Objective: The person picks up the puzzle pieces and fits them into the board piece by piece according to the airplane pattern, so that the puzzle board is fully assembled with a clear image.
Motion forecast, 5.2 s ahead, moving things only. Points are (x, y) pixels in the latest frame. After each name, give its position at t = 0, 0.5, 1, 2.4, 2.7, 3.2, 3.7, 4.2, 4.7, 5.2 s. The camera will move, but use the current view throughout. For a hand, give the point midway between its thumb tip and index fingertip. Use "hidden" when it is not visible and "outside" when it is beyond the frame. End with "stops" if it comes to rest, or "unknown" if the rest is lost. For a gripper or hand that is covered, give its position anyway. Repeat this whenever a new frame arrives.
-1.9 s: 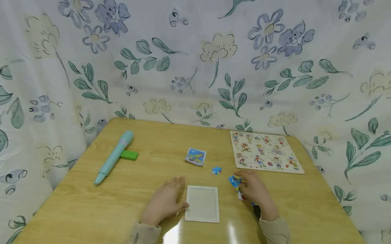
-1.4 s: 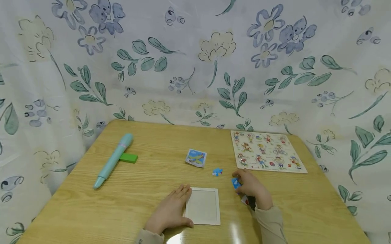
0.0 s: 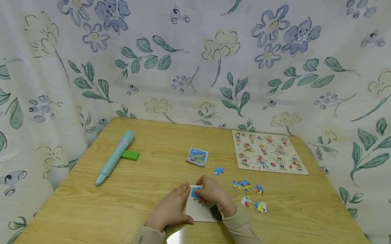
blue sky edge puzzle piece with red tab: (218, 171) (218, 171) (218, 171) (218, 178) (220, 175) (206, 190) (202, 192) stops
right hand: (191, 189) (189, 190) (188, 192) (216, 179) (216, 178) (204, 191) (201, 195) (202, 192) (231, 182) (235, 187)

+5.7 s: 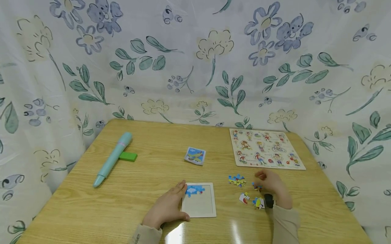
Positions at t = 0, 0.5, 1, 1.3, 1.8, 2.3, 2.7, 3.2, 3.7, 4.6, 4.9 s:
corner puzzle piece with red airplane tail: (257, 186) (258, 184) (228, 181) (210, 190) stops
blue and yellow airplane nose puzzle piece: (233, 179) (233, 179) hidden hidden hidden (226, 177) (228, 178) (225, 184) stops
blue edge puzzle piece with yellow patch: (239, 178) (239, 178) (239, 178) (239, 178) (239, 178) (238, 178) (237, 179) (236, 180) (228, 186) (207, 201) (207, 201)
right hand: (251, 179) (252, 186) (224, 181) (205, 187) (202, 189) (216, 178) (227, 180) (230, 178) (222, 183) (201, 198) (202, 198)

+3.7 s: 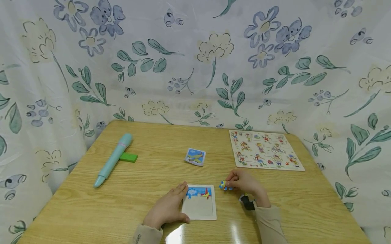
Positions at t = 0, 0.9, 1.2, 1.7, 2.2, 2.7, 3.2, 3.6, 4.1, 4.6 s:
blue edge puzzle piece with yellow patch: (229, 186) (207, 200) stops
yellow airplane body puzzle piece: (238, 183) (238, 183) (238, 183) (238, 183) (238, 183) (239, 183) (236, 179) (236, 178) (217, 183) (201, 201)
right hand: (222, 183) (202, 199) (202, 198) (205, 194) (230, 178) (233, 185) (230, 181) (230, 178) (214, 179) (196, 192)

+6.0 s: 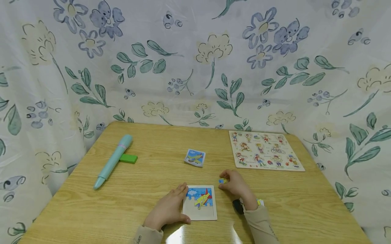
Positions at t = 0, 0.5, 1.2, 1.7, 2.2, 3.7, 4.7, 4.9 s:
blue and yellow airplane nose puzzle piece: (222, 182) (222, 181) (224, 180) (225, 180) (220, 179) (191, 202) stops
right hand: (216, 183) (216, 182) (217, 182) (217, 181) (215, 175) (188, 198) (216, 188) (230, 188)

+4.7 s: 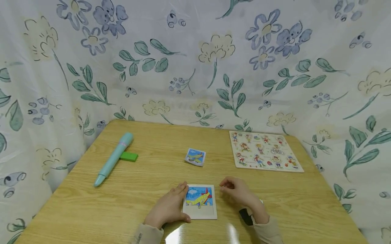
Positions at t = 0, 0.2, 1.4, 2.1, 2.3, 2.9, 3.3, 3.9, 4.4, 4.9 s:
white corner puzzle piece with red spot: (243, 200) (243, 200) (235, 193) (225, 192) (220, 193) (190, 209) stops
right hand: (216, 188) (230, 188) (231, 192) (220, 191) (217, 189) (187, 206) (186, 208) (190, 202) (233, 188) (244, 197)

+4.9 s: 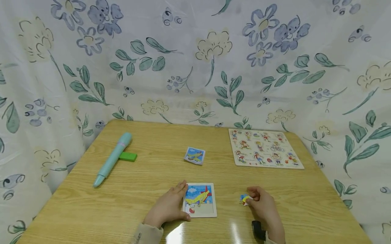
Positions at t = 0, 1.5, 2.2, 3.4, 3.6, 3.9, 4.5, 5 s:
corner puzzle piece with yellow wing: (245, 200) (218, 199) (208, 207) stops
right hand: (244, 195) (215, 195) (204, 205) (243, 192) (244, 193) (243, 194) (242, 195) (244, 204)

